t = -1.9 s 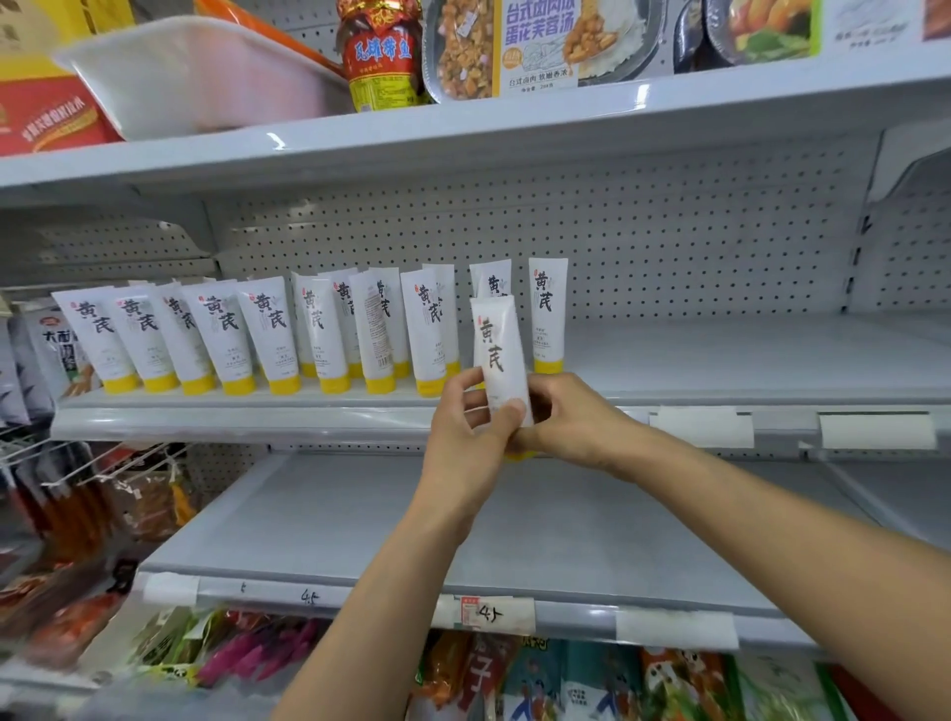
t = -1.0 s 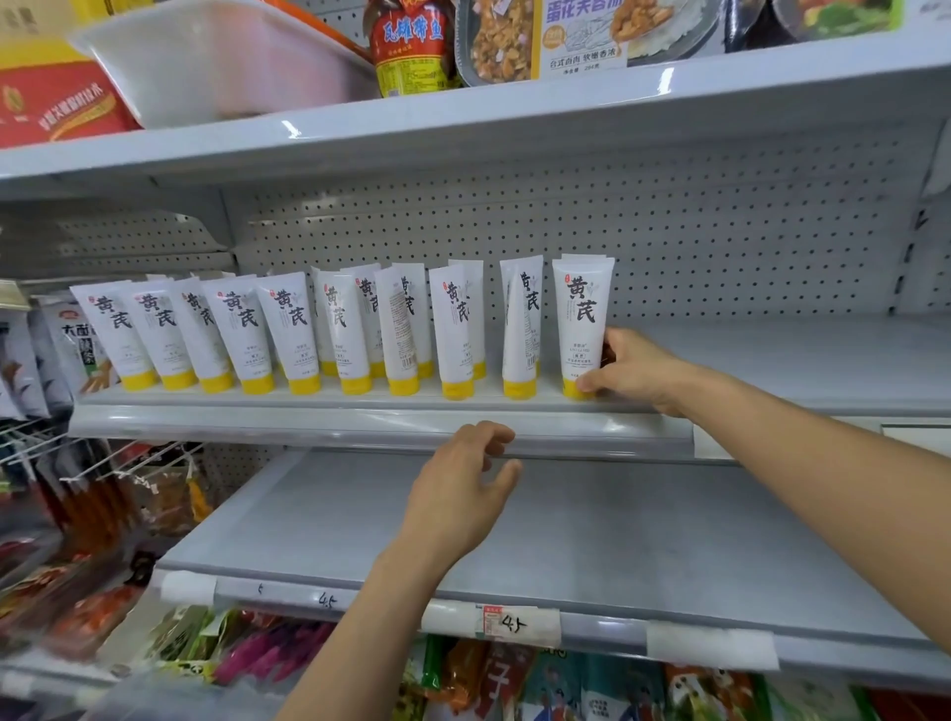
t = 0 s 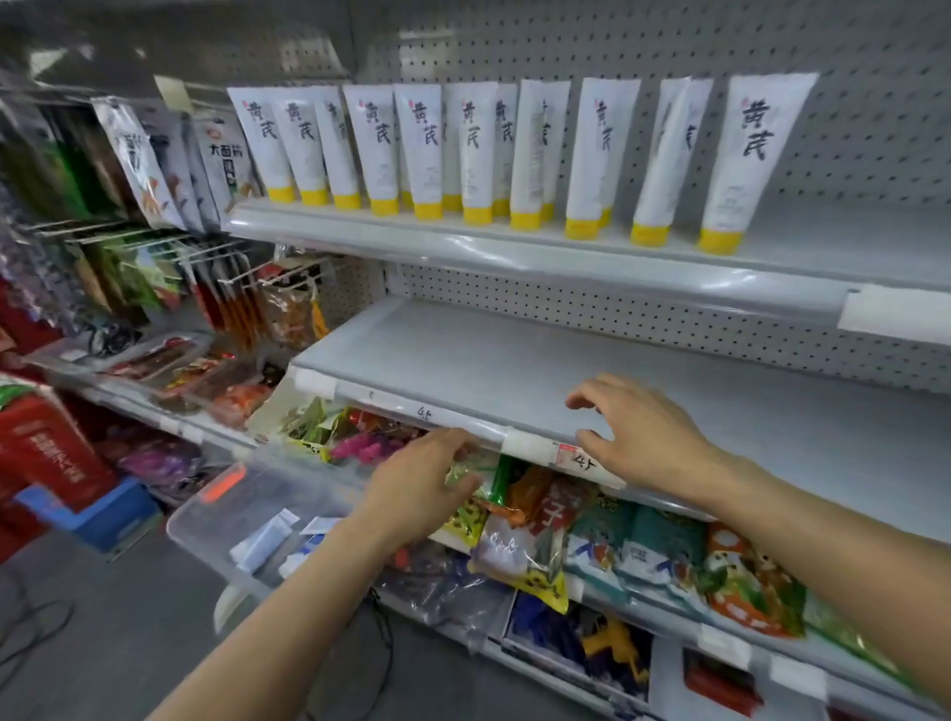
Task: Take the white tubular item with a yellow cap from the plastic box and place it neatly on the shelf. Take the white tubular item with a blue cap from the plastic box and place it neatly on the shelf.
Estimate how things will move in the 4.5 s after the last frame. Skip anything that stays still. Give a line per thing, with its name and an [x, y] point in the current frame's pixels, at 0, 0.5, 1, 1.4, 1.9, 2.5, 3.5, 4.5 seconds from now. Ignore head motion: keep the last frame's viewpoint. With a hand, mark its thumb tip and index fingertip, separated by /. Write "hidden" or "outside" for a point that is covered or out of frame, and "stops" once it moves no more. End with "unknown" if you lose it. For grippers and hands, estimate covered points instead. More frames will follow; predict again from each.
white tube with blue label: hidden hidden [331, 542] [330, 541] [332, 506] [587, 489] [858, 164] [912, 125]
white tube with blue label: hidden hidden [305, 538] [302, 537] [305, 506] [528, 467] [762, 233] [818, 194]
left hand: [484, 471]/[481, 443] [252, 501]/[256, 498] [297, 540]/[285, 547] [306, 540]/[298, 555] [322, 505]/[322, 529] [561, 486]/[559, 462] [798, 256]/[770, 215] [861, 217]/[849, 182]
right hand: [571, 425]/[563, 395] [315, 499]/[315, 496] [309, 556]/[344, 541] [306, 556]/[344, 547] [344, 501]/[340, 516] [573, 531]/[577, 488] [807, 221]/[827, 197] [813, 287]/[780, 254]

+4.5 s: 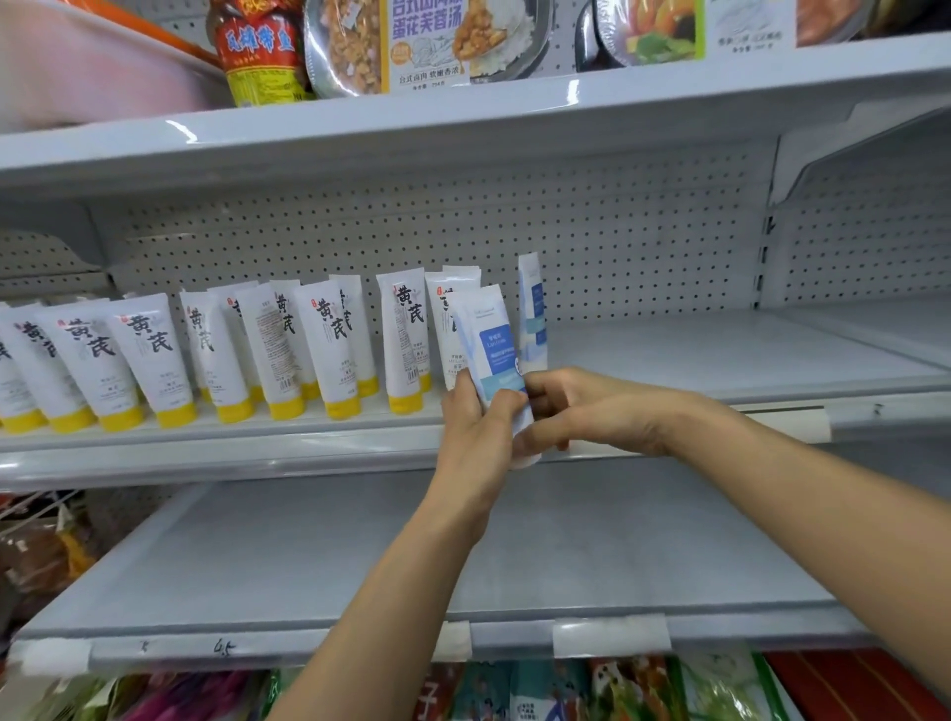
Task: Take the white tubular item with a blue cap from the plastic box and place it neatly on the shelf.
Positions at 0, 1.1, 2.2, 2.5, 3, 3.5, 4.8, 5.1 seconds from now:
white tube with blue label: [496, 369] [538, 328] hidden hidden hidden hidden [534, 323] [534, 323]
white tube with blue label: hidden hidden hidden outside outside outside [689, 471] [684, 313]
white tube with blue label: hidden hidden hidden outside outside outside [540, 478] [540, 383]
left hand: [523, 390]/[514, 356] [508, 433]/[500, 417] outside outside outside outside [569, 503]/[547, 470] [572, 404]/[534, 368]
right hand: [517, 448]/[489, 420] [525, 392]/[527, 359] outside outside outside outside [628, 466]/[626, 469] [624, 349]/[646, 330]

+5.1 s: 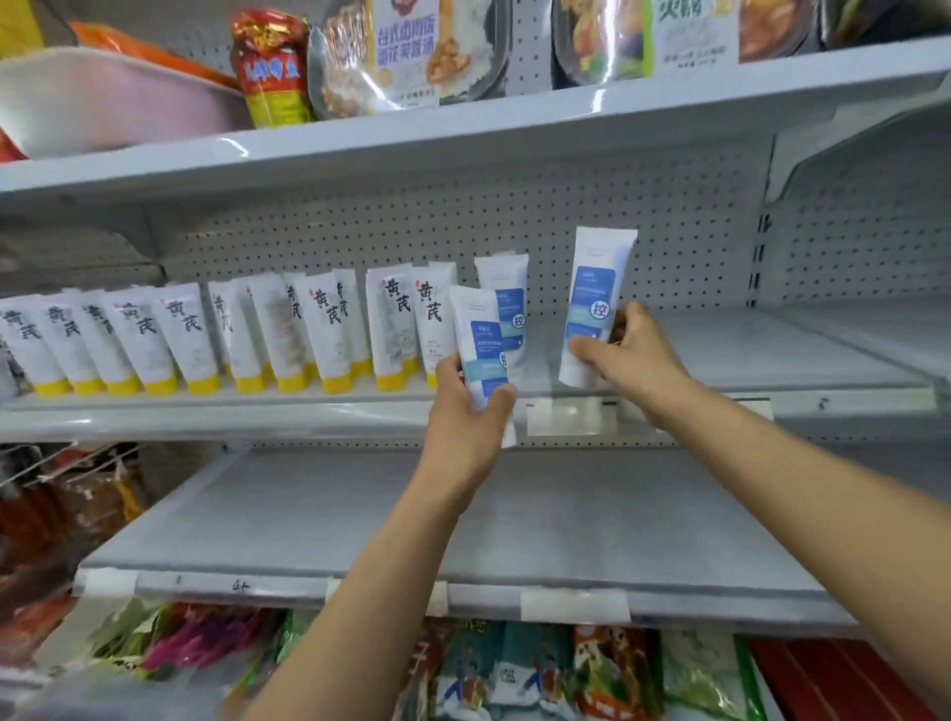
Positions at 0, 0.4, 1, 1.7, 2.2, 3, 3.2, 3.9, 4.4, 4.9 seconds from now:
white tube with blue label: [594, 306] [571, 310] [568, 303] [571, 281] stops
white tube with blue label: [483, 364] [486, 344] [485, 347] [539, 318] [566, 315] stops
left hand: [510, 384]/[483, 352] [514, 366]/[481, 331] [513, 365]/[480, 335] [535, 356]/[511, 337] [521, 387]/[512, 362] [499, 453]/[484, 422] [438, 542]/[421, 509] outside outside outside
right hand: [570, 339]/[595, 322] [558, 341]/[583, 321] [561, 330]/[592, 306] [527, 376]/[537, 354] [551, 361]/[560, 337] [564, 432]/[563, 392] [495, 523]/[489, 481] outside outside outside

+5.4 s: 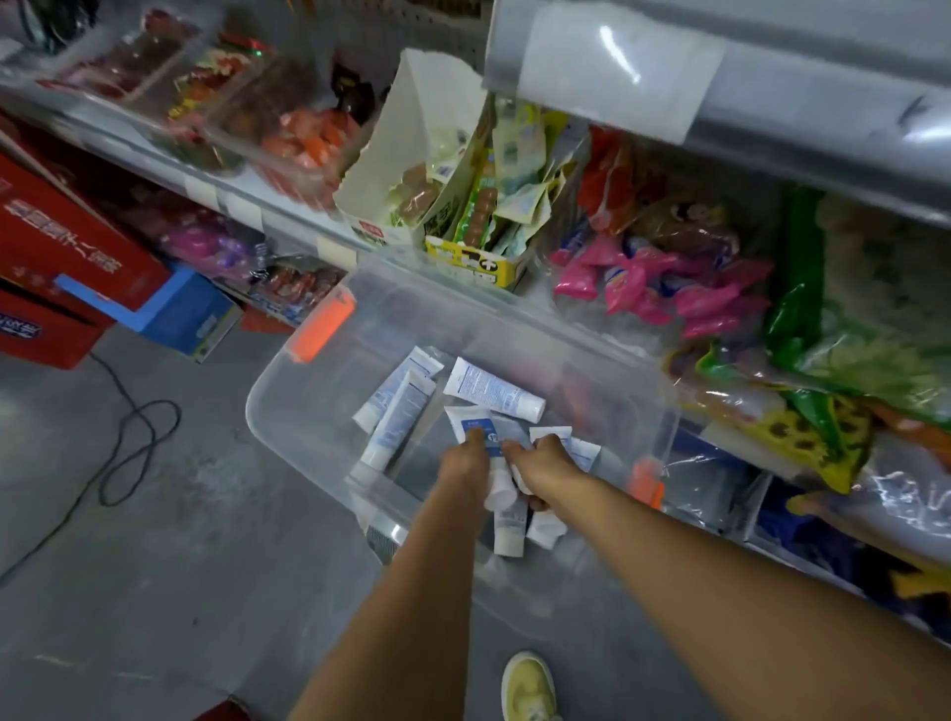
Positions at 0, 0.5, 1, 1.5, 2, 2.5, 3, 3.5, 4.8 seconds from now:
white tube with blue label: [514, 450] outside hidden hidden hidden hidden hidden hidden hidden
white tube with blue label: [481, 452] [812, 596] hidden hidden hidden hidden hidden hidden hidden
left hand: [481, 429]/[490, 450] [792, 532]/[765, 505] unknown
right hand: [504, 439]/[525, 450] outside unknown

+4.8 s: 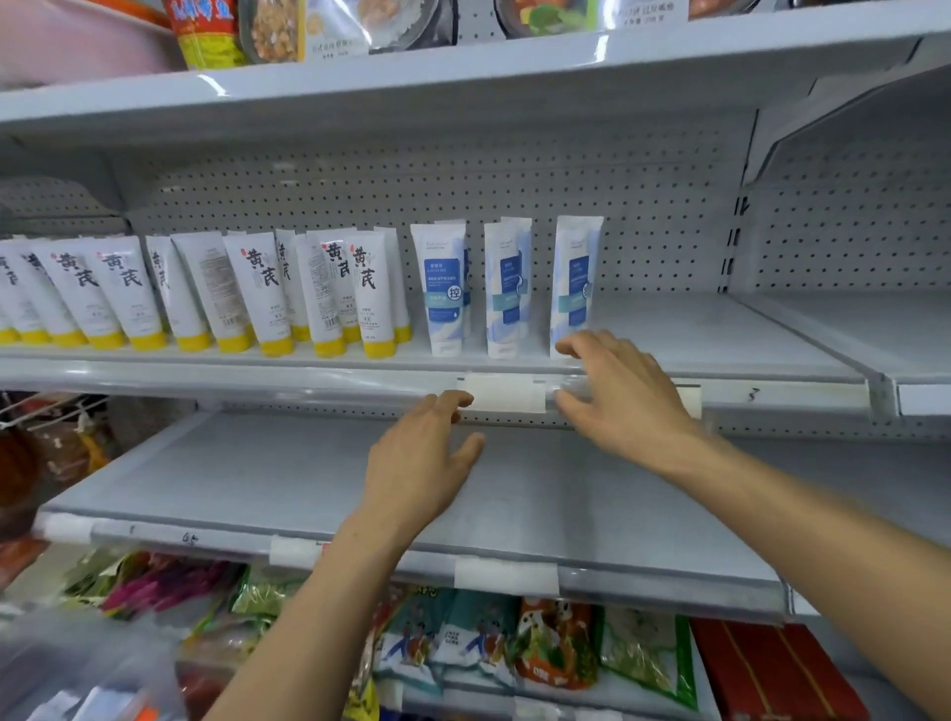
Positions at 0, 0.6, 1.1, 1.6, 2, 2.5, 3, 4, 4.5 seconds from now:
white tube with blue label: hidden hidden [18, 714] outside outside [74, 666] [346, 580] [639, 283] [639, 275]
white tube with blue label: hidden hidden outside outside outside [29, 689] [248, 615] [522, 324] [537, 315]
left hand: [484, 429]/[472, 391] [165, 590]/[159, 560] outside outside outside [69, 666]/[73, 679] [275, 616]/[277, 609] [564, 343]/[527, 292] [580, 329]/[534, 285]
right hand: [556, 386]/[557, 340] [229, 544]/[232, 503] [48, 670]/[55, 665] outside outside [63, 688]/[58, 700] [353, 628]/[359, 606] [618, 326]/[634, 295] [616, 315]/[630, 285]

